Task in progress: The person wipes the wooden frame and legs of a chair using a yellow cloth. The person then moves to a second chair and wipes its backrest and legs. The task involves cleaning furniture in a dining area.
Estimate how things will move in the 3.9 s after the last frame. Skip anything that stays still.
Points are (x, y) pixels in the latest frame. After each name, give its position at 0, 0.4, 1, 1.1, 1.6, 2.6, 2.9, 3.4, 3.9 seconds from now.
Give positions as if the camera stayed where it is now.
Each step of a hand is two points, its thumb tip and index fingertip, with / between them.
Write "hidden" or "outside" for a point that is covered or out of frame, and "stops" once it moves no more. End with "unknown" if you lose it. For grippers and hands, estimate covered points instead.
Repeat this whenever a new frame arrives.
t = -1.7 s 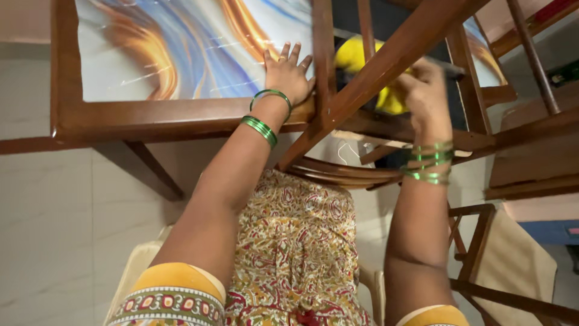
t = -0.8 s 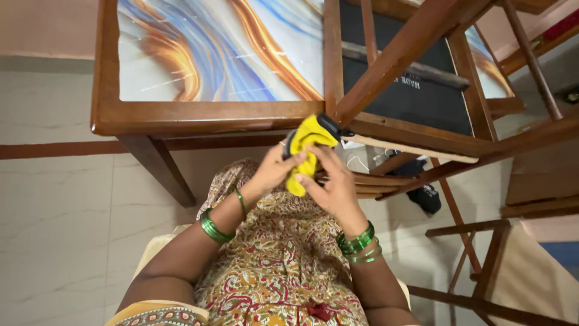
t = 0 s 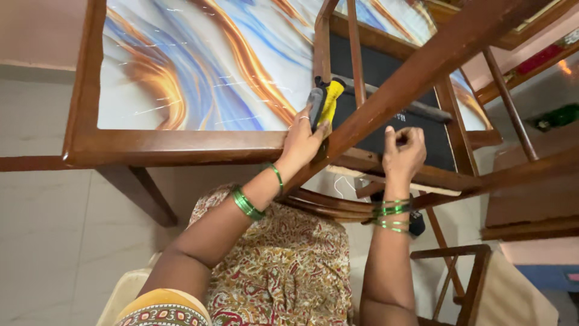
yellow and grey cloth: (326, 102) (342, 64) (357, 32) (358, 35) (343, 81) (337, 46) (355, 30) (354, 63) (343, 65)
left hand: (326, 121)/(310, 100) (344, 82)/(340, 61) (356, 42)/(360, 32) (356, 45)/(359, 37) (338, 98)/(342, 82) (335, 57)/(336, 48) (353, 41)/(353, 32) (356, 73)/(351, 68) (353, 63)/(347, 52)
right hand: (389, 129)/(398, 139) (392, 133)/(398, 141) (396, 144)/(400, 149) (397, 141)/(400, 145) (387, 128)/(390, 136) (383, 134)/(386, 145) (395, 148)/(402, 156) stops

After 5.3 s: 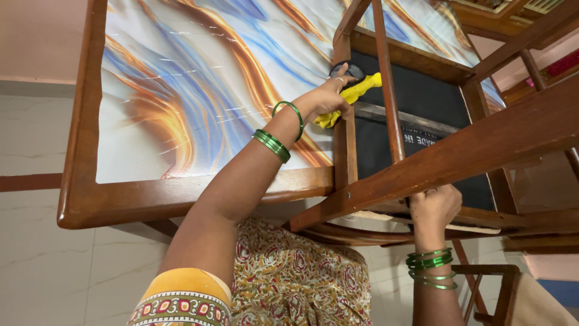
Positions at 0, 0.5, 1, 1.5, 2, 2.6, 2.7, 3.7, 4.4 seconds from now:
yellow and grey cloth: (350, 91) (351, 91) (350, 92) (347, 86) (342, 76) (340, 74) (340, 73) (355, 82) (345, 121)
left hand: (347, 112)/(359, 81) (349, 114)/(358, 79) (348, 113)/(360, 83) (345, 93)/(352, 74) (350, 94)/(347, 82) (352, 89)/(344, 77) (353, 88)/(344, 77) (362, 94)/(367, 86) (337, 138)/(355, 126)
right hand: (415, 174)/(424, 190) (417, 174)/(426, 191) (415, 173)/(425, 191) (415, 177)/(427, 192) (421, 180)/(429, 193) (410, 182)/(420, 187) (406, 182)/(415, 184) (411, 212)/(421, 211) (394, 168)/(402, 161)

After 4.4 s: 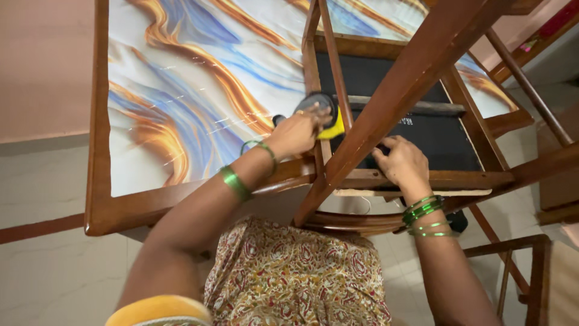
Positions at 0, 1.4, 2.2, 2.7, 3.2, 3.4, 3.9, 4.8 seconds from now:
yellow and grey cloth: (318, 116) (310, 101) (303, 63) (298, 150) (266, 232) (294, 242) (365, 200) (364, 201)
left hand: (315, 133)/(329, 119) (317, 117)/(319, 101) (314, 73)/(313, 66) (296, 166)/(301, 159) (262, 230)/(264, 223) (286, 248)/(290, 233) (318, 233)/(288, 199) (313, 217)/(292, 187)
right hand: (372, 150)/(380, 142) (373, 160)/(383, 158) (378, 166)/(385, 162) (363, 156)/(366, 156) (288, 246)/(302, 216) (286, 269)/(307, 227) (344, 225)/(358, 204) (350, 225)/(365, 203)

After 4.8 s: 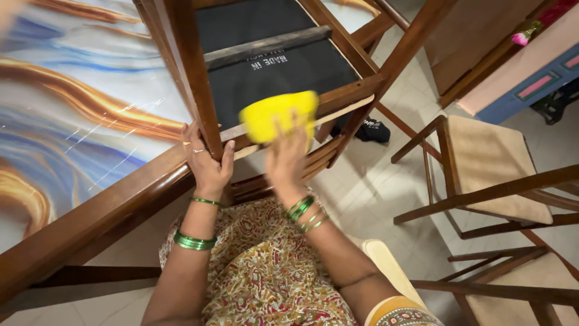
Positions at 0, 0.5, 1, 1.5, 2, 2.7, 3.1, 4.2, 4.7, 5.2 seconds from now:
yellow and grey cloth: (280, 115) (350, 111) (253, 150) (318, 125) (313, 128) (269, 143) (320, 109) (287, 119) (315, 108) (279, 129)
right hand: (275, 142)/(279, 116) (336, 126)/(343, 120) (255, 168)/(257, 162) (310, 144)/(310, 136) (302, 150)/(303, 136) (268, 166)/(270, 162) (310, 118)/(313, 94) (270, 138)/(275, 111) (305, 122)/(314, 94) (266, 147)/(273, 120)

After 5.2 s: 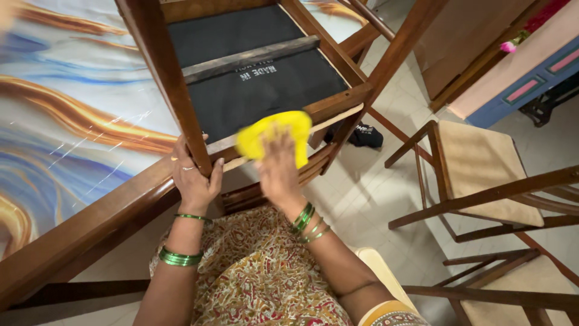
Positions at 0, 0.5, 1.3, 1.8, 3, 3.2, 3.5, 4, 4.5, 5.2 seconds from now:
yellow and grey cloth: (275, 136) (338, 113) (324, 104) (276, 128) (314, 129) (316, 128) (340, 115) (367, 98) (270, 166) (292, 161)
wooden chair with beige seat: (251, 64) (251, 64) (251, 64) (251, 64) (252, 75) (249, 74) (274, 72) (303, 76) (304, 92) (312, 97)
left hand: (220, 157)/(188, 130) (226, 158)/(188, 133) (211, 160)/(169, 132) (224, 190)/(206, 178) (230, 209)/(219, 201) (228, 209)/(216, 201) (237, 203)/(225, 192) (248, 206)/(234, 182) (252, 212)/(239, 194) (208, 259)/(194, 231)
right hand: (262, 153)/(269, 128) (333, 109)/(333, 93) (326, 97)/(329, 83) (275, 135)/(272, 129) (295, 153)/(313, 110) (300, 151)/(317, 111) (322, 136)/(342, 96) (351, 116)/(374, 75) (272, 169)/(286, 145) (299, 147)/(311, 129)

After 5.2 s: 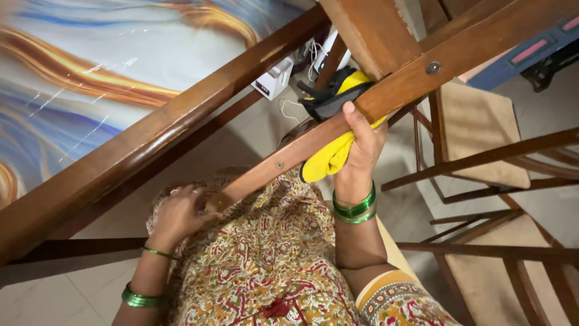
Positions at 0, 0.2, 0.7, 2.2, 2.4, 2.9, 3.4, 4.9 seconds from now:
yellow and grey cloth: (338, 122) (340, 121) (367, 133) (446, 148) (439, 150) (427, 178) (437, 205) (416, 227)
wooden chair with beige seat: (385, 50) (403, 58) (468, 66) (420, 122) (401, 122) (376, 127) (402, 141) (422, 123)
left hand: (223, 216)/(210, 188) (208, 208)/(197, 184) (212, 178)/(182, 164) (311, 176)/(290, 123) (378, 149)/(375, 108) (443, 145)/(475, 116) (374, 177)/(402, 147) (306, 182)/(318, 170)
right hand: (351, 107)/(364, 90) (358, 104)/(369, 87) (391, 112)/(391, 108) (478, 138)/(467, 121) (469, 142)/(455, 126) (447, 162)/(439, 144) (464, 191)/(454, 181) (456, 211)/(438, 202)

